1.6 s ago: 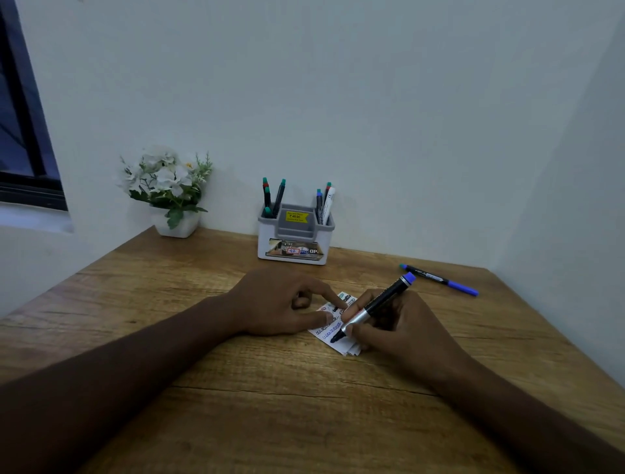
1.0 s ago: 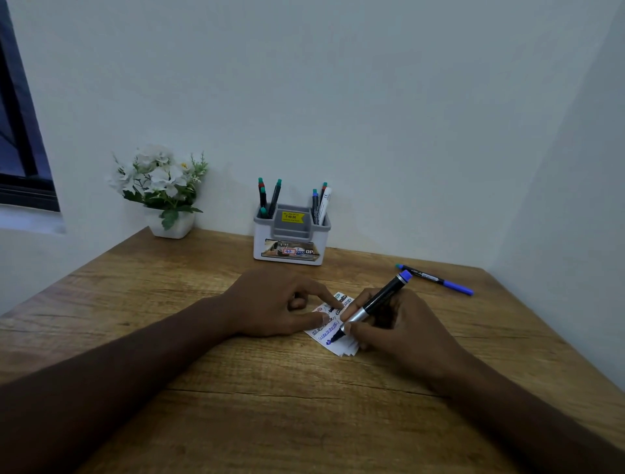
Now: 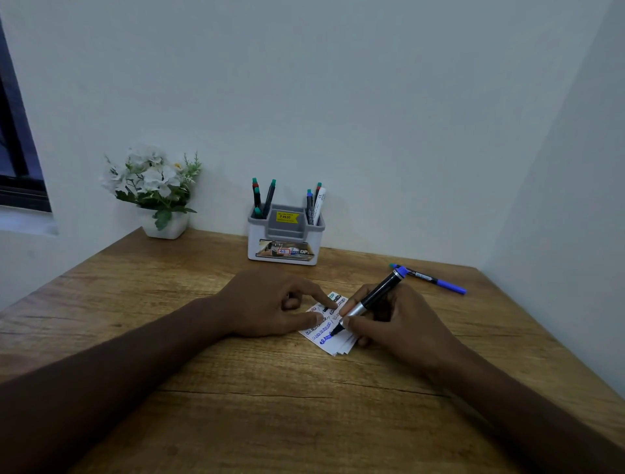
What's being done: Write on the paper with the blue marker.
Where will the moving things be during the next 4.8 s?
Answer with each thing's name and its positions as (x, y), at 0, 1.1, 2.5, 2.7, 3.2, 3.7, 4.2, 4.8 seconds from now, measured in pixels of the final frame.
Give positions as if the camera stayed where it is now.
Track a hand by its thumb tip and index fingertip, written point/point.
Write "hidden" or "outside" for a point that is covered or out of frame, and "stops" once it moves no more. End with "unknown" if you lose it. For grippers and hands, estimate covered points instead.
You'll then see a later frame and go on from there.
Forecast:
thick blue permanent marker: (369, 300) (376, 296) (410, 271) (415, 271) (381, 277) (367, 289) (368, 292) (375, 288)
left hand: (323, 312)/(335, 293) (323, 311)/(336, 294) (310, 295)/(328, 278) (310, 281)/(327, 269) (328, 299)/(342, 250) (331, 303)/(344, 241) (331, 303)/(324, 292) (337, 302)/(329, 292)
right hand: (343, 317)/(346, 306) (348, 312)/(350, 306) (380, 283)/(377, 277) (396, 269)/(385, 271) (375, 280)/(371, 272) (359, 293)/(356, 281) (363, 291)/(360, 279) (364, 283)/(361, 276)

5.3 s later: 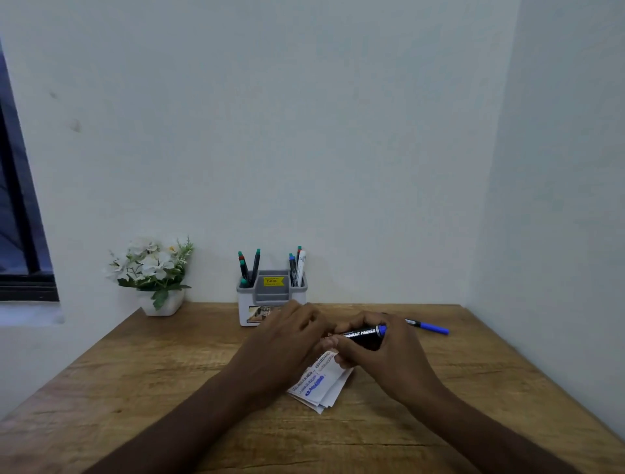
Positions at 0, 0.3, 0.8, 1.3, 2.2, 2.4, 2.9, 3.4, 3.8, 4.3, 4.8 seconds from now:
thick blue permanent marker: (350, 336) (307, 294) (288, 247) (292, 270) stops
thin blue marker with teal end: (414, 324) (414, 324) (414, 324) (396, 314) (360, 304) (329, 321) (309, 338) (307, 339) (314, 331) (323, 315) (336, 346)
left hand: (331, 338)/(335, 326) (303, 314)/(305, 301) (295, 255)/(287, 264) (301, 265)/(284, 276) (311, 360)/(313, 343) (317, 343)/(322, 322) (308, 353)/(319, 337) (313, 351)/(323, 346) (314, 349)/(321, 334) (324, 357)/(313, 327) (322, 392)/(328, 344)
right hand: (331, 338)/(339, 330) (342, 322)/(356, 305) (388, 313)/(396, 304) (401, 314)/(404, 311) (378, 318)/(369, 304) (337, 326)/(336, 322) (325, 333)/(318, 329) (337, 324)/(324, 339) (331, 322)/(312, 328) (361, 300)/(332, 303) (333, 361)/(331, 361)

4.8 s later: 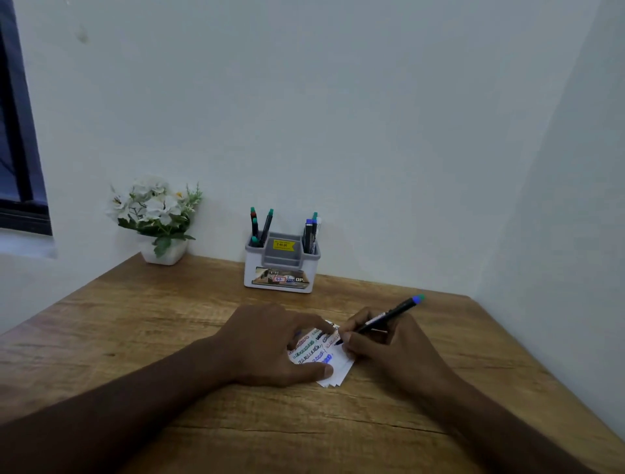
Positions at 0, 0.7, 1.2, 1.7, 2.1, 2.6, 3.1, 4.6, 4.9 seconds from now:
right hand: (345, 336)/(342, 335) (344, 342)/(342, 344) (345, 337)/(345, 340) (347, 339)/(347, 339) (350, 336)/(348, 338) (351, 335)/(349, 336) (354, 332)/(352, 333) (362, 330)/(357, 331) (359, 331)/(356, 333)

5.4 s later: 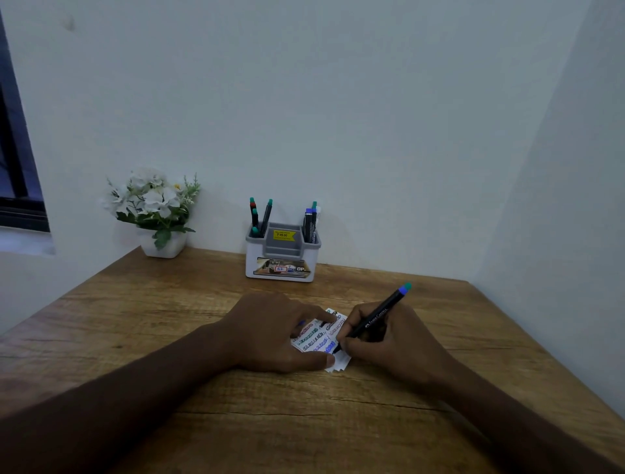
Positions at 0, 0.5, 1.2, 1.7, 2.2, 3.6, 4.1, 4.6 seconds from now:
thin blue marker with teal end: (372, 319) (379, 311) (385, 305) (389, 302) (405, 285) (367, 307) (350, 293) (345, 288)
left hand: (334, 356)/(342, 306) (336, 356)/(343, 307) (336, 358)/(344, 308) (336, 355)/(343, 308) (309, 299)/(318, 279) (329, 321)/(344, 306) (334, 314)/(339, 302) (340, 311)/(344, 294)
right hand: (343, 339)/(342, 339) (351, 331)/(351, 333) (356, 325)/(356, 327) (364, 318)/(362, 320) (378, 296)/(370, 291) (346, 310)/(346, 299) (357, 283)/(349, 285) (362, 278)/(356, 273)

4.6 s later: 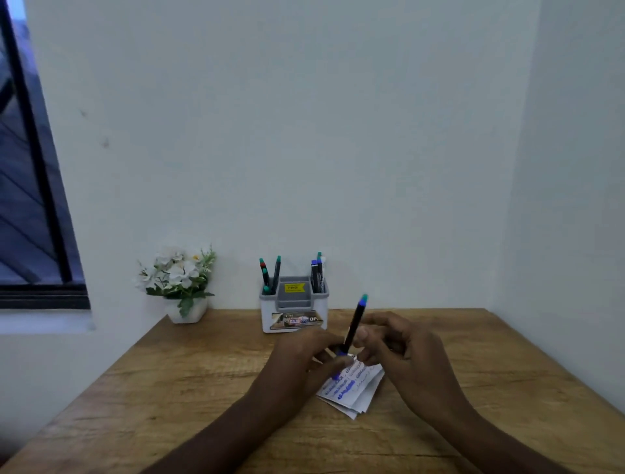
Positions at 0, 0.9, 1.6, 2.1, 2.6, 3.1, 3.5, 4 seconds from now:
thin blue marker with teal end: (350, 337) (287, 251) (281, 276) stops
folded white paper with writing: (351, 387) (351, 387) (342, 375) (343, 381) (344, 387) stops
left hand: (348, 360)/(351, 342) (294, 250)/(283, 252) (328, 328)/(319, 313) (336, 393)/(329, 367) (332, 381)/(333, 358) (334, 390)/(331, 356) (335, 388)/(329, 365) (311, 382)/(312, 352)
right hand: (362, 327)/(357, 322) (358, 350)/(357, 337) (353, 383)/(347, 371) (361, 353)/(364, 345) (362, 359)/(365, 337) (373, 378)/(370, 346) (369, 367)/(378, 354) (361, 364)/(373, 337)

